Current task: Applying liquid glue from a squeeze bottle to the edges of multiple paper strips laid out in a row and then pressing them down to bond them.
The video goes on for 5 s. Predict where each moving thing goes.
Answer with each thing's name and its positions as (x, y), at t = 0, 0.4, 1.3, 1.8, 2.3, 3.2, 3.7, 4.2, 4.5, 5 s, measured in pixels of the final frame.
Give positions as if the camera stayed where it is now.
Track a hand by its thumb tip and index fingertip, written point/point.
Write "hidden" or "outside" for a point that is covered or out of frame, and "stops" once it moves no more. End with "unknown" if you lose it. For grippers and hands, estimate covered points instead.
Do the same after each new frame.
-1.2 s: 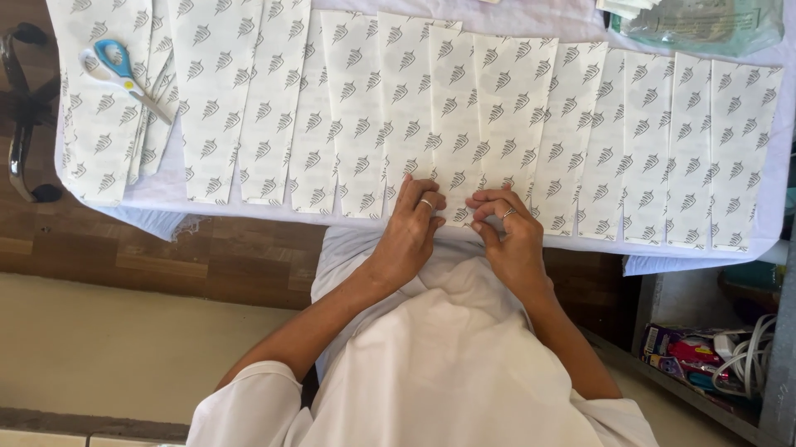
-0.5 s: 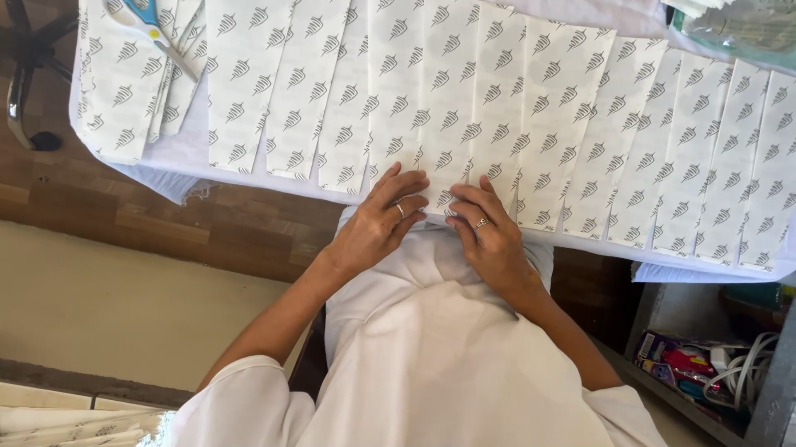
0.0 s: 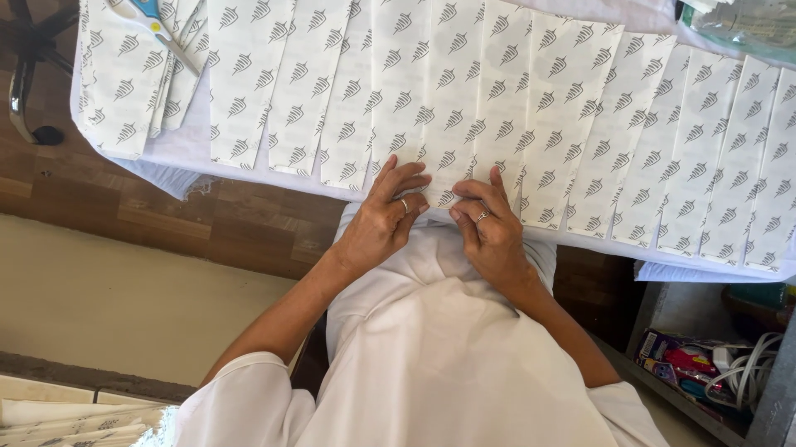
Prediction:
left hand: (428, 203)/(425, 203) (428, 198)/(424, 199) (427, 194)/(428, 193) (400, 197)/(405, 186) (377, 198)/(375, 194) (379, 186)/(373, 178) (384, 185)/(378, 174) (371, 184)/(378, 181) (337, 190)/(337, 178) (328, 191)/(325, 184)
right hand: (451, 206)/(457, 209) (448, 202)/(459, 202) (446, 200)/(456, 198) (444, 198)/(439, 192) (402, 202)/(406, 198) (396, 191)/(406, 182) (405, 192)/(407, 182) (400, 192)/(405, 181) (390, 193)/(385, 179) (347, 195)/(353, 186)

